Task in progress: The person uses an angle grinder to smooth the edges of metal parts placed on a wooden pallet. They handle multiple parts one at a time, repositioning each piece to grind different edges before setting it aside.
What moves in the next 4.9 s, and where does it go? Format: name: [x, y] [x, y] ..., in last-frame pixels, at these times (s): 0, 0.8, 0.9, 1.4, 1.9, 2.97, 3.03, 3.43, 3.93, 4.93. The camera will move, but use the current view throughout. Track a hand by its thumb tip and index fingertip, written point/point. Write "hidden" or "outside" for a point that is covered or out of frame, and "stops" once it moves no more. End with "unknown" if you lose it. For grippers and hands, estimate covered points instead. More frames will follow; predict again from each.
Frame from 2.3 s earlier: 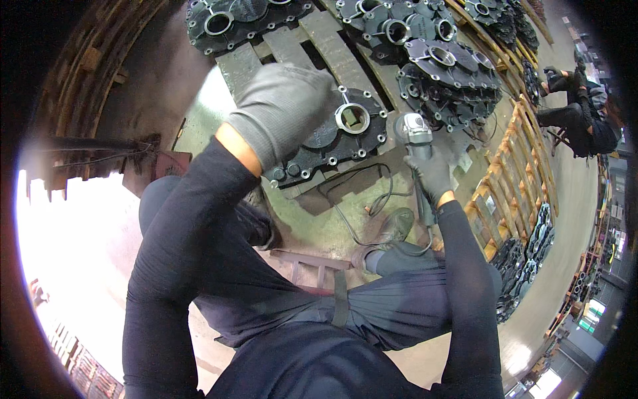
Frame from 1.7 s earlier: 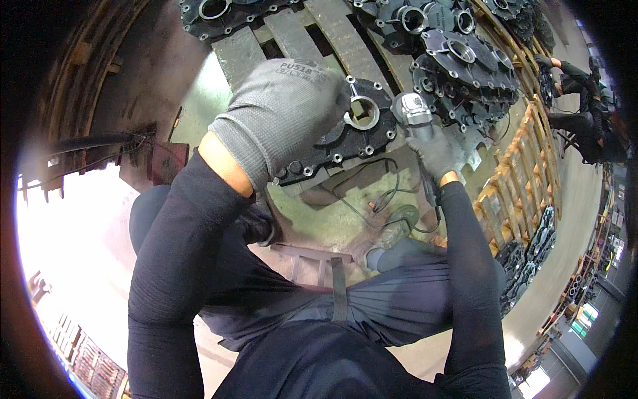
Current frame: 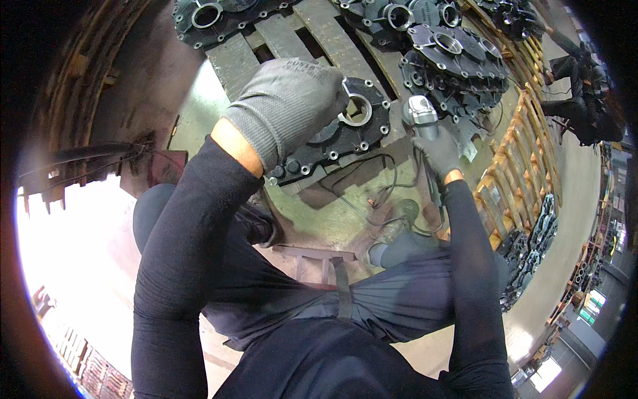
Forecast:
angle grinder: [428, 140] [411, 168] [412, 170] [413, 169] [417, 174] [396, 190] [397, 190] [398, 184] [401, 189] [370, 193]
left hand: [345, 99]/[326, 88] [351, 93]/[334, 80] [350, 92]/[335, 81] [347, 93]/[337, 82] [349, 92]/[338, 80] [336, 113]/[326, 102] [340, 113]/[330, 101] [338, 119]/[327, 106] [344, 114]/[331, 102] [333, 126]/[324, 119]
right hand: [414, 141]/[430, 133] [396, 172]/[410, 161] [396, 171]/[410, 161] [396, 170]/[409, 161] [401, 176]/[416, 168] [382, 193]/[393, 180] [384, 195]/[396, 182] [384, 190]/[396, 178] [386, 195]/[398, 182] [357, 203]/[369, 186]

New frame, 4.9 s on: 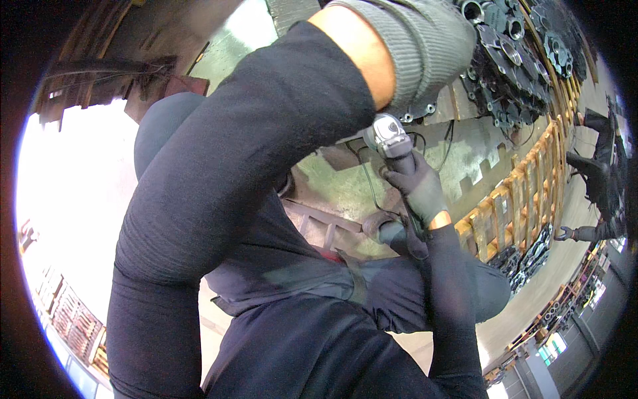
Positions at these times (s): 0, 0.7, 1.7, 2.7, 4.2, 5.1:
angle grinder: [403, 167] [426, 170] [427, 172] [372, 185] [374, 184] [336, 177]
left hand: [434, 80]/[422, 70] [437, 77]/[426, 63] [438, 73]/[427, 63] [409, 49]/[401, 39] [383, 38]/[381, 30] [323, 27]/[328, 19]
right hand: [389, 174]/[402, 160] [411, 171]/[424, 163] [415, 175]/[425, 165] [356, 197]/[367, 168] [361, 196]/[371, 171] [320, 189]/[334, 163]

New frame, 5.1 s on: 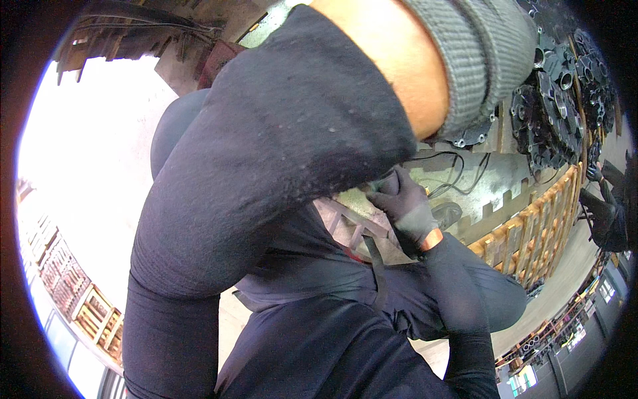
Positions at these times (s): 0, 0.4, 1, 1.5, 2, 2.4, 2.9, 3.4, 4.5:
angle grinder: [389, 187] [383, 184] [375, 168] [370, 163] [369, 160] [364, 146] [350, 132] [348, 130] [563, 221]
left hand: [470, 65]/[466, 53] [465, 60]/[465, 49] [423, 25]/[428, 18] [415, 15]/[424, 8] [413, 7]/outside [410, 3]/outside outside outside [459, 86]/[445, 66]
right hand: [372, 195]/[387, 171] [368, 195]/[383, 171] [361, 180]/[376, 152] [356, 176]/[371, 152] [354, 171]/[372, 146] [345, 155]/[368, 134] [325, 132]/[355, 116] [330, 131]/[359, 116] [587, 213]/[568, 194]

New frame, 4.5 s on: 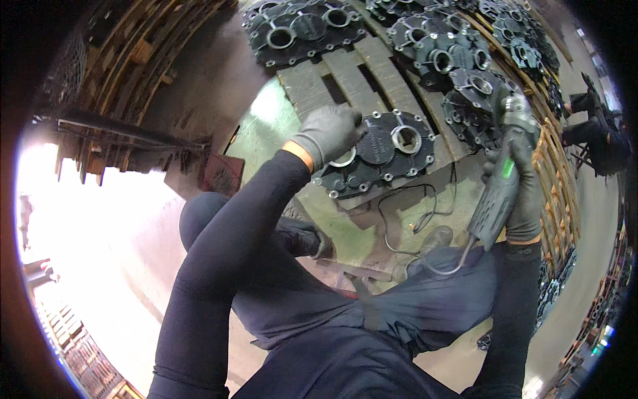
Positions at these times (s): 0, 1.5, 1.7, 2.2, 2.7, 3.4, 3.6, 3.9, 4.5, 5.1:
angle grinder: [505, 170] [523, 193] [524, 195] [525, 199] [482, 194] [446, 205] [442, 203] [437, 199] [436, 198] [445, 186]
dark oval metal gearbox cover: [373, 152] [350, 160] [330, 146] [326, 129] [347, 146] [349, 152] stops
left hand: [366, 129]/[354, 120] [367, 204]/[367, 203] [327, 184]/[327, 181] [361, 114]/[355, 114] [378, 147]/[382, 144] [389, 239]/[386, 236] [396, 256]/[392, 253] [392, 259]/[390, 256] [397, 254]/[392, 250] [397, 252]/[394, 249]
right hand: [517, 143]/[500, 146] [538, 176]/[521, 176] [540, 179]/[523, 176] [536, 182]/[520, 183] [478, 184]/[477, 183] [434, 203]/[443, 198] [431, 203]/[439, 197] [426, 200]/[434, 194] [424, 198]/[434, 193] [433, 187]/[443, 182]

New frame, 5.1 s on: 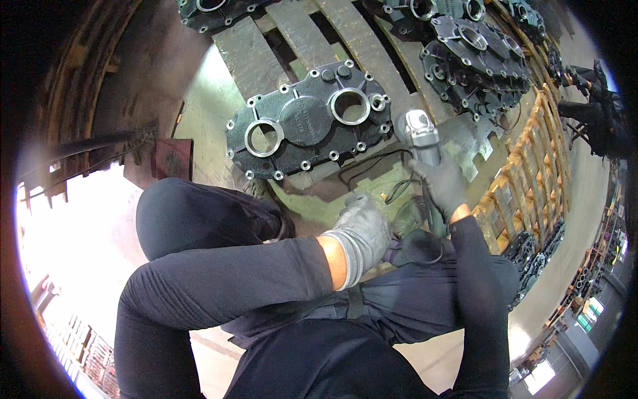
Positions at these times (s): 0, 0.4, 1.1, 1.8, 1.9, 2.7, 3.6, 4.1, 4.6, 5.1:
angle grinder: [428, 162] [421, 132] [437, 139] [402, 198] [401, 198] [393, 190] [396, 192] [380, 199] [378, 197] [373, 193]
left hand: [363, 246]/[361, 241] [365, 243]/[359, 239] [370, 239]/[364, 234] [361, 274]/[361, 263] [362, 274]/[362, 263] [367, 265]/[364, 257] [373, 261]/[372, 251] [366, 262]/[365, 253] [363, 259]/[362, 250] [365, 257]/[364, 248]
right hand: [412, 164]/[426, 155] [408, 134]/[423, 123] [423, 143]/[438, 131] [388, 204]/[398, 191] [387, 204]/[397, 191] [380, 198]/[393, 182] [383, 199]/[395, 186] [367, 212]/[381, 189] [364, 212]/[374, 189] [366, 207]/[373, 186]

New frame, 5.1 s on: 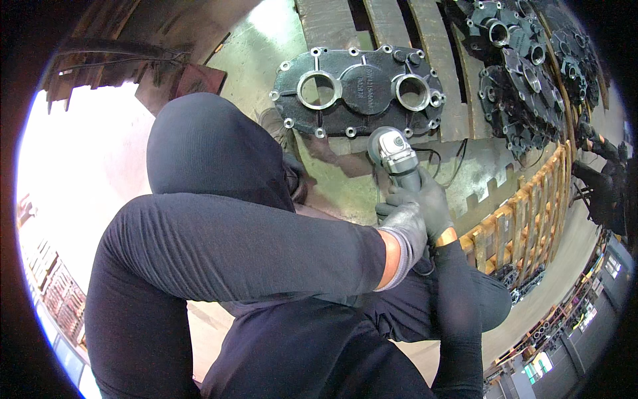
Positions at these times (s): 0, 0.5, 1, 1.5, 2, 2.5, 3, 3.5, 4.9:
angle grinder: [407, 182] [408, 187] [407, 187] [408, 192] [386, 184] [380, 182] [387, 187] [366, 181] [350, 173]
left hand: [387, 240]/[386, 231] [387, 240]/[386, 231] [388, 240]/[388, 230] [390, 240]/[390, 233] [385, 242]/[384, 238] [386, 234]/[386, 232] [389, 225]/[389, 217] [379, 225]/[378, 224] [367, 243]/[364, 237]
right hand: [397, 192]/[407, 174] [395, 195]/[410, 177] [391, 197]/[405, 178] [399, 203]/[409, 183] [374, 202]/[389, 173] [368, 199]/[383, 174] [374, 204]/[387, 176] [353, 198]/[369, 166] [339, 192]/[354, 156]

